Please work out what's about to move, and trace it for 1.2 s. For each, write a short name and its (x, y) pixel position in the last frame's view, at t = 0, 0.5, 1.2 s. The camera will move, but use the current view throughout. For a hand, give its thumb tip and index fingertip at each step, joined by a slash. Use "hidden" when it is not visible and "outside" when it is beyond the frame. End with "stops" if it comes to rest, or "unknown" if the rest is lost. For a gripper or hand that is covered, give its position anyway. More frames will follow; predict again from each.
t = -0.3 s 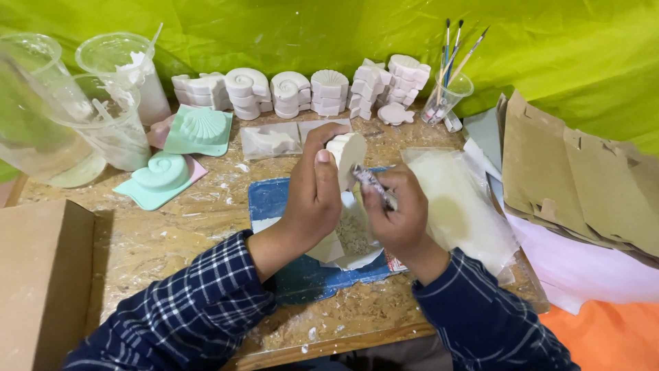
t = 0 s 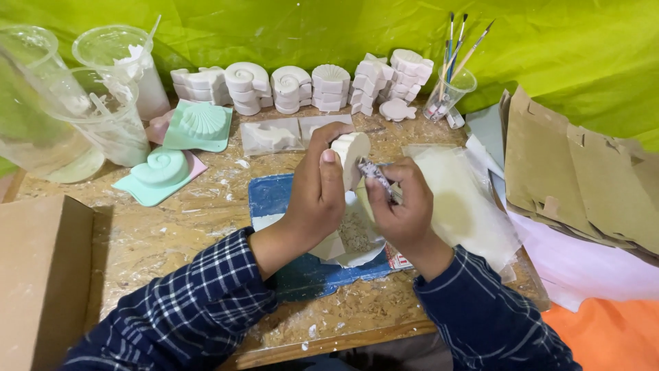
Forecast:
plaster-stained utility knife: (378, 179) (371, 197) (387, 171)
right hand: (376, 177)/(379, 179) (366, 194)/(369, 193) (385, 169)/(391, 171)

